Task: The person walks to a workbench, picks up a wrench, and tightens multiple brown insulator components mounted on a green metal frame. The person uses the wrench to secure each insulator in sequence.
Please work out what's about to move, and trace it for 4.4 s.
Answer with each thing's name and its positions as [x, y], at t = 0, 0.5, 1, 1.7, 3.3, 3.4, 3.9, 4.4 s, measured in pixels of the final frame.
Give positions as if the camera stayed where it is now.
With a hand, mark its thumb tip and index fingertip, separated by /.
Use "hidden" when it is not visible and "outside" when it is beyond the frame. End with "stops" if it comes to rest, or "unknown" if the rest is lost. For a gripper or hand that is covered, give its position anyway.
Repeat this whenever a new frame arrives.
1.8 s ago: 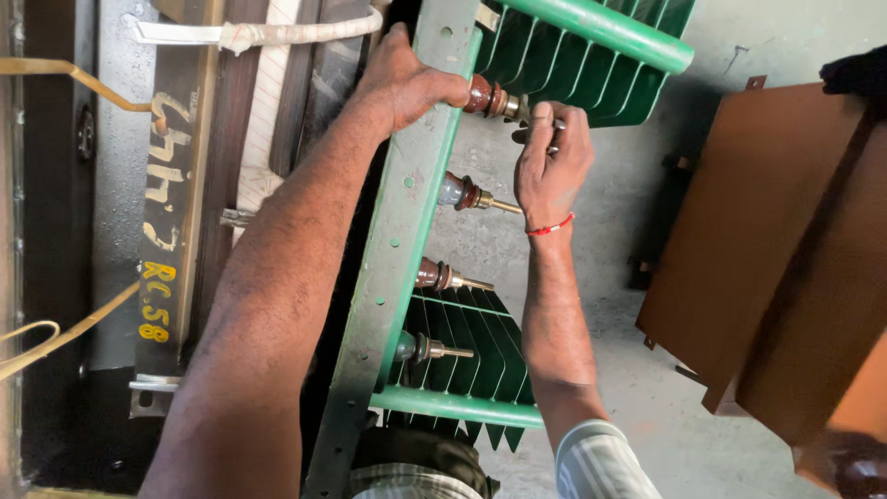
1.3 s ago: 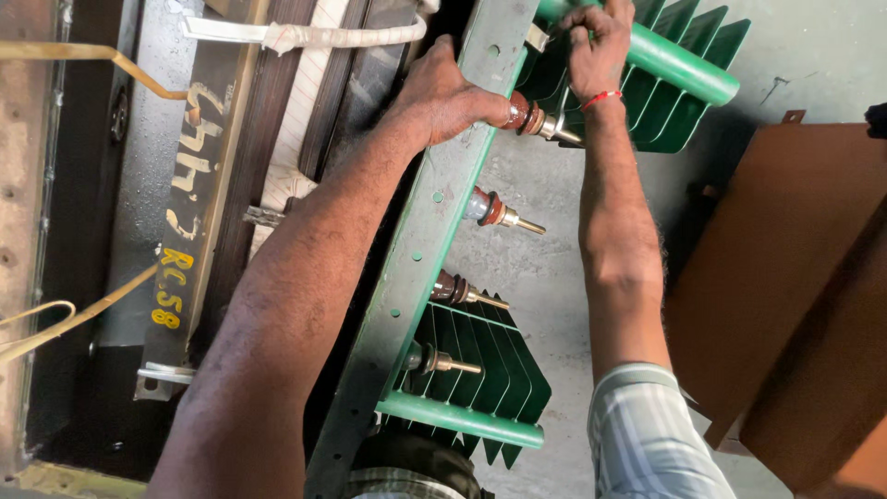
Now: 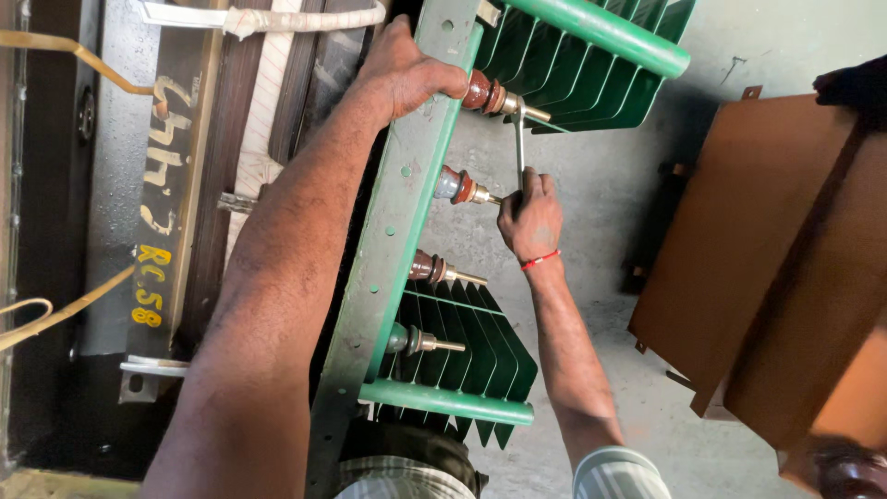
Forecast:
steel open-ended wrench: [521, 155] [534, 156] [519, 154] hidden [554, 127] [558, 116] [542, 111] [629, 17]
left hand: [462, 93]/[421, 24] [472, 90]/[423, 25] [471, 89]/[429, 26] [474, 94]/[412, 23] [479, 98]/[428, 26] [478, 99]/[445, 53] [475, 101]/[422, 31] [482, 96]/[431, 26]
right hand: [517, 195]/[530, 166] [529, 188]/[535, 160] [516, 178]/[524, 144] unknown

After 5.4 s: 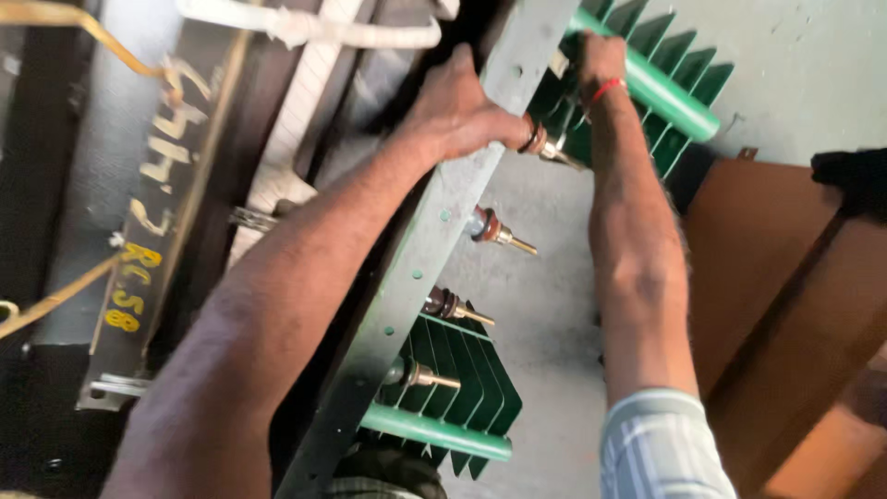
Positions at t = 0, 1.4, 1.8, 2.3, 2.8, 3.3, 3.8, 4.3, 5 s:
steel open-ended wrench: hidden hidden [655, 153] [585, 169] [677, 76] [583, 174] [575, 104] [600, 176] [583, 105]
left hand: [539, 139]/[471, 51] [531, 141]/[469, 62] [524, 140]/[480, 67] [520, 138]/[469, 59] [529, 140]/[466, 43] [526, 133]/[473, 48] [527, 149]/[469, 69] [529, 139]/[485, 71] [514, 142]/[463, 73]

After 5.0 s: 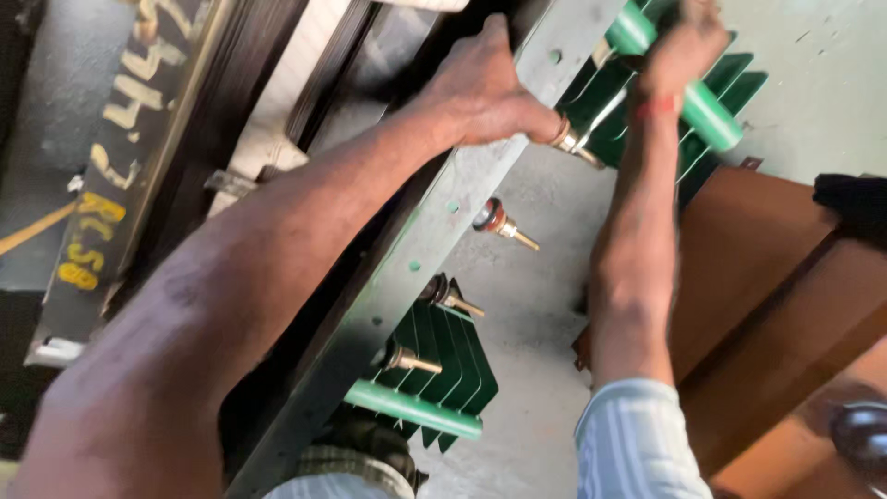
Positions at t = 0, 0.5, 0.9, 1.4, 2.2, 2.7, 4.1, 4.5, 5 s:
steel open-ended wrench: [617, 97] [649, 179] [610, 169] [599, 93] [613, 190] [609, 183] [600, 100] [640, 181] [607, 183]
left hand: [537, 128]/[488, 40] [547, 127]/[509, 20] [547, 126]/[505, 24] [544, 124]/[501, 29] [542, 135]/[527, 108] [546, 130]/[533, 95] [551, 131]/[492, 38] [544, 138]/[526, 89] [544, 136]/[524, 80]
right hand: outside [745, 168]/[706, 162] [665, 156]/[638, 156] outside/[639, 4] [657, 209]/[644, 195] [654, 195]/[639, 184] outside [716, 183]/[689, 174] [650, 179]/[626, 175]

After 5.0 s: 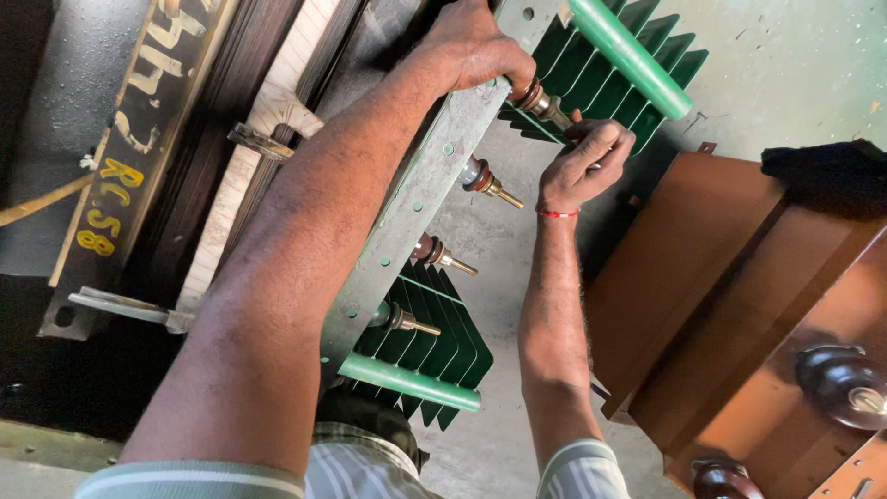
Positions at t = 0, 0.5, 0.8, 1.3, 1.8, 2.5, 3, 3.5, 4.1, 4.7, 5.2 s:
steel open-ended wrench: [572, 134] [630, 104] [668, 84] [566, 132] [569, 136] [608, 96] [761, 98] [480, 476] outside outside [883, 494]
left hand: [517, 91]/[496, 48] [520, 96]/[470, 14] [523, 88]/[492, 55] [519, 92]/[504, 73] [523, 92]/[514, 74] [513, 109]/[489, 87] [542, 68]/outside [544, 96]/[535, 25] [434, 425]/[423, 386] [527, 388]/[514, 354] [548, 346]/[540, 320]

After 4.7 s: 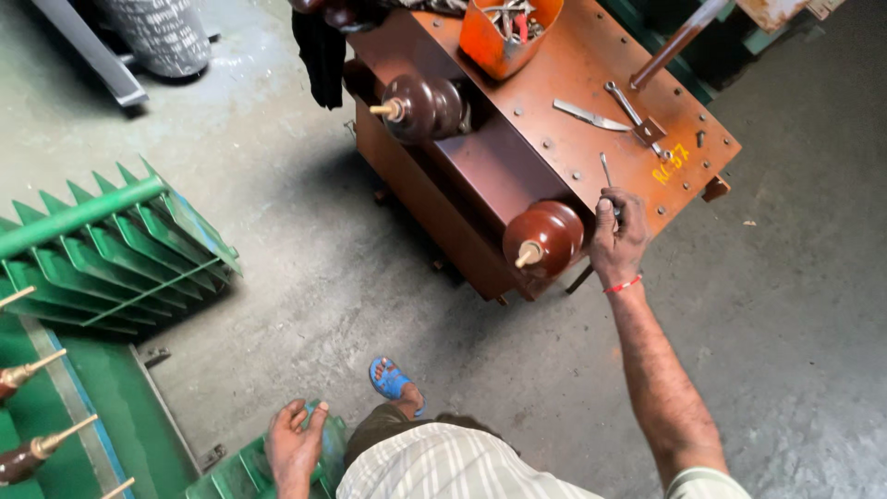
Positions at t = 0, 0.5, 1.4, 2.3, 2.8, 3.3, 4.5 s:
steel open-ended wrench: [610, 187] [563, 102] [552, 71] [552, 71] hidden hidden hidden
red-handled pliers: [521, 22] [521, 22] [538, 2] outside outside [5, 329] outside
left hand: [324, 400]/[300, 394] [275, 364]/[250, 360] [261, 231]/[242, 218] [278, 199]/[261, 183] [248, 44]/[217, 25] outside outside
right hand: [606, 199]/[607, 195] [533, 131]/[548, 115] [552, 26]/[546, 26] outside [292, 29]/[262, 8] [70, 266]/outside [7, 424]/outside

